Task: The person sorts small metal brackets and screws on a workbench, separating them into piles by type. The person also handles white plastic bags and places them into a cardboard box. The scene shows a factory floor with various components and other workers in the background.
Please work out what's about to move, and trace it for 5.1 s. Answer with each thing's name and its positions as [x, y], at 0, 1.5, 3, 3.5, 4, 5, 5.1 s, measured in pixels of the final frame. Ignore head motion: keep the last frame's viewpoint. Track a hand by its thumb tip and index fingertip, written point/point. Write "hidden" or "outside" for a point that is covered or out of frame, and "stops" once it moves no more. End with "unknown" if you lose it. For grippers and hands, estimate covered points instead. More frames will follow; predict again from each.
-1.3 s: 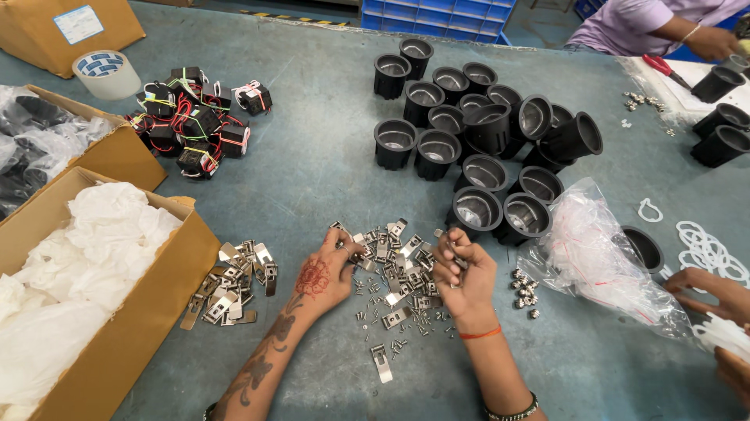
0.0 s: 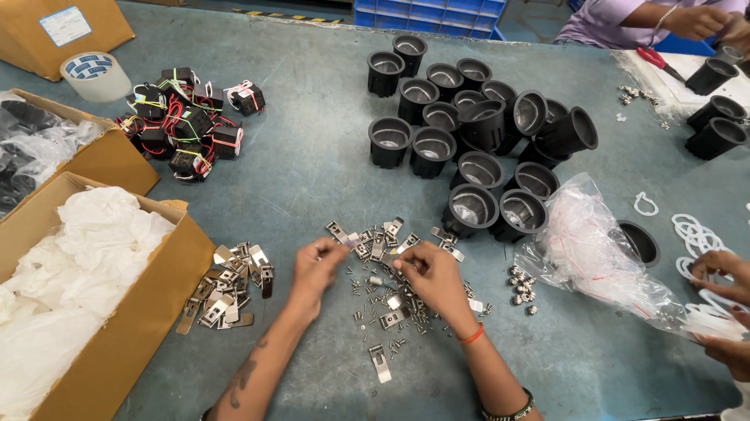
bunch of metal brackets: [323, 253] [331, 269] [331, 247] [313, 246] [321, 255] [357, 286] [360, 283]
bunch of metal brackets: hidden hidden hidden hidden [419, 265] [391, 272] [390, 274]
left hand: [348, 245]/[345, 253] [347, 246]/[348, 246] [337, 246]/[350, 235] [330, 253]/[322, 239] [328, 261]/[324, 250] [366, 260]/[373, 265] [364, 256]/[371, 263]
right hand: [396, 263]/[402, 260] [437, 254]/[447, 239] [407, 275]/[386, 270] [354, 291]/[361, 264] [414, 240]/[412, 253] [387, 263]/[383, 266] [391, 260]/[387, 263]

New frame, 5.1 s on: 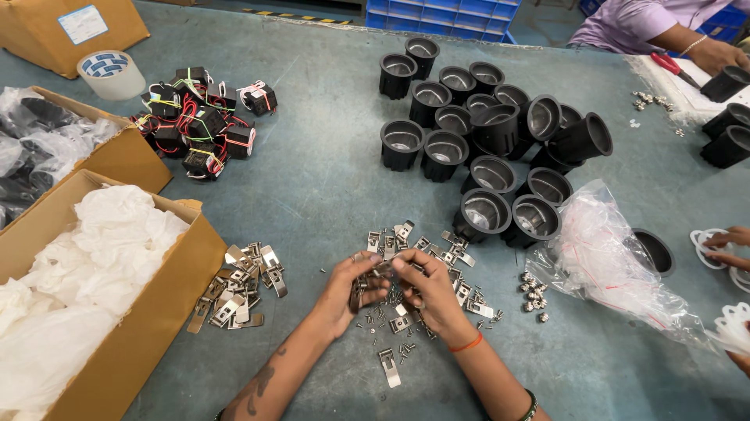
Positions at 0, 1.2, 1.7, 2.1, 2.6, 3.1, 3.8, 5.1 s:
bunch of metal brackets: [368, 284] [370, 292] [253, 261] hidden hidden hidden hidden hidden
left hand: [372, 258]/[379, 264] [361, 254]/[371, 269] [270, 238]/[263, 235] [290, 240]/[293, 231] [365, 256]/[352, 227] [381, 267]/[393, 235] [374, 259]/[387, 242] [360, 248]/[363, 223]
right hand: [399, 262]/[395, 265] [371, 313]/[380, 272] [387, 272]/[392, 251] [410, 252]/[412, 244] [434, 240]/[434, 227] [400, 265]/[394, 246] [448, 236]/[443, 224] [448, 267]/[459, 257]

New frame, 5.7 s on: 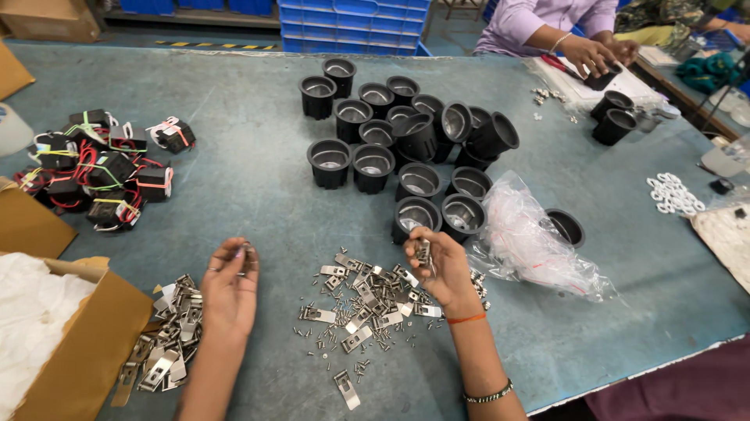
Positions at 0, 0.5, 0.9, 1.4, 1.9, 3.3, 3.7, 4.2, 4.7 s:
bunch of metal brackets: [423, 253] [381, 271] [379, 272] [374, 276] hidden [338, 313] [295, 279] [204, 275] hidden
left hand: [242, 246]/[241, 236] [316, 275]/[316, 258] [339, 286]/[336, 264] [338, 279]/[338, 274] [320, 260]/[324, 263] [333, 283]/[359, 282] [287, 248]/[303, 251] [214, 265]/[204, 252] [296, 275]/[300, 258]
right hand: [428, 234]/[418, 239] [364, 273]/[371, 259] [364, 280]/[374, 271] [359, 283]/[360, 264] [346, 296]/[342, 281] [333, 318]/[329, 302] [334, 305]/[338, 269] [366, 261]/[370, 251] [348, 276]/[357, 254]

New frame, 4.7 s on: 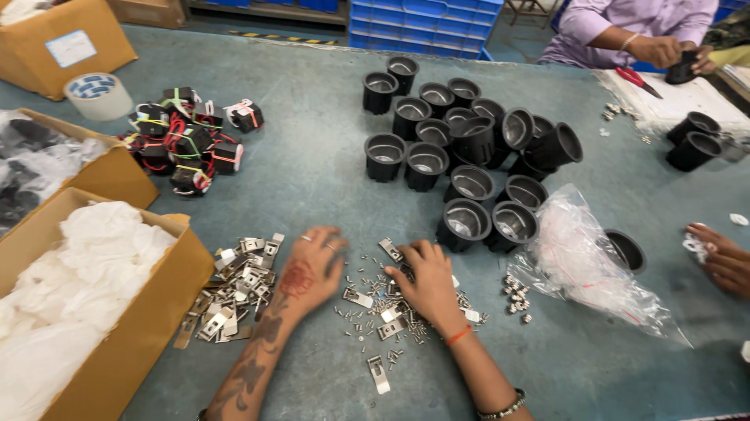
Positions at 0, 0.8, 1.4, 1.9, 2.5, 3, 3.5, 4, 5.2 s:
bunch of metal brackets: hidden [349, 280] [367, 280] [381, 281] [362, 270] [395, 281] [399, 281] [367, 259] [421, 303]
bunch of metal brackets: hidden [460, 254] [436, 276] [453, 280] [441, 282] [469, 274] [463, 278] [435, 275] [456, 305]
left hand: [340, 261]/[345, 245] [360, 286]/[355, 281] [393, 278]/[398, 266] [398, 285]/[391, 279] [392, 264]/[383, 267] [404, 286]/[397, 269] [402, 277]/[395, 273] [359, 251]/[373, 251] [426, 316]/[422, 288]
right hand: [388, 270]/[400, 250] [470, 246]/[474, 247] [417, 294]/[420, 273] [432, 282]/[437, 281] [427, 283]/[435, 265] [445, 267]/[449, 268] [453, 261]/[443, 264] [426, 280]/[433, 271] [448, 329]/[441, 300]

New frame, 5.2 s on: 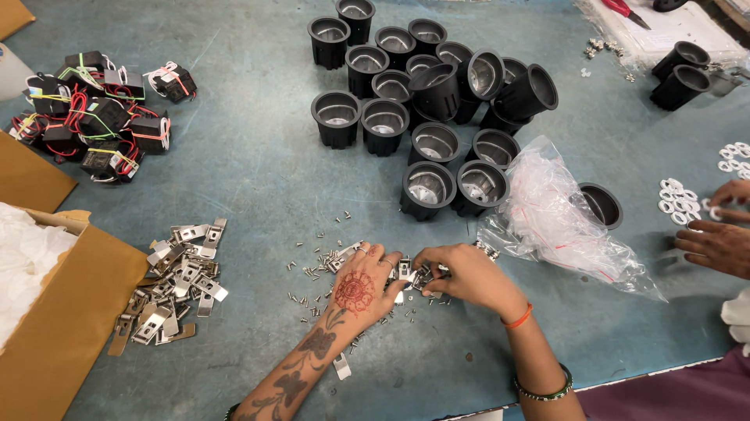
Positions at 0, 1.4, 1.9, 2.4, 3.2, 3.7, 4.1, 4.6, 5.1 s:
bunch of metal brackets: [396, 271] [378, 261] [367, 260] [372, 266] [363, 251] [177, 243] [194, 234] stops
bunch of metal brackets: [431, 271] [414, 257] [433, 258] [441, 247] hidden hidden hidden hidden hidden
left hand: [402, 284]/[397, 257] [393, 256]/[392, 259] [377, 252]/[374, 235] [352, 232]/[384, 230] [355, 221]/[368, 217] [211, 216]/[199, 201] [222, 247]/[201, 219] [234, 290]/[212, 257] [333, 243]/[333, 225]
right hand: [424, 297]/[416, 267] [408, 251]/[397, 255] [430, 243]/[416, 238] [444, 220]/[432, 214] [428, 207]/[421, 199] [397, 199]/[394, 199] [386, 196]/[386, 196] [387, 205]/[386, 199] [356, 244]/[346, 231]

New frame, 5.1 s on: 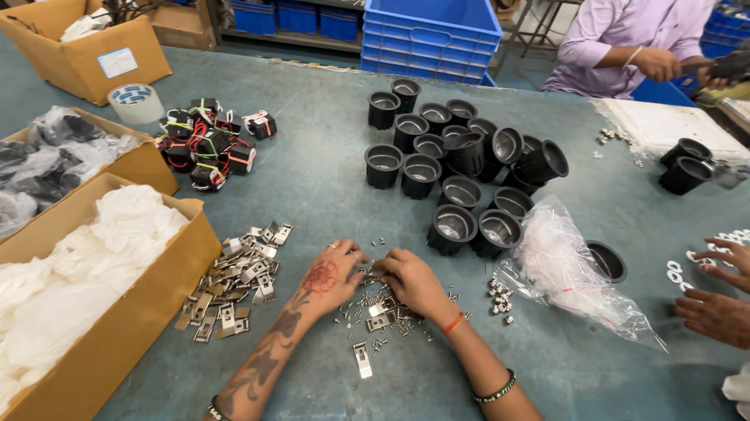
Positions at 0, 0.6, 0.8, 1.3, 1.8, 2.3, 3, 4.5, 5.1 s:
bunch of metal brackets: hidden [392, 276] [429, 266] [453, 274] [438, 289] [454, 293] [443, 273] [374, 275] [340, 254]
left hand: [364, 275]/[366, 260] [377, 283]/[375, 280] [390, 297]/[385, 293] [404, 337]/[395, 312] [403, 325]/[398, 312] [408, 308]/[405, 304] [396, 280]/[405, 264] [344, 236]/[388, 237] [315, 229]/[343, 230]
right hand: [384, 280]/[376, 267] [403, 270]/[398, 271] [433, 253]/[425, 257] [440, 253]/[433, 256] [418, 295]/[431, 291] [453, 283]/[456, 289] [447, 249]/[437, 260] [369, 275]/[365, 263] [433, 273]/[432, 268]

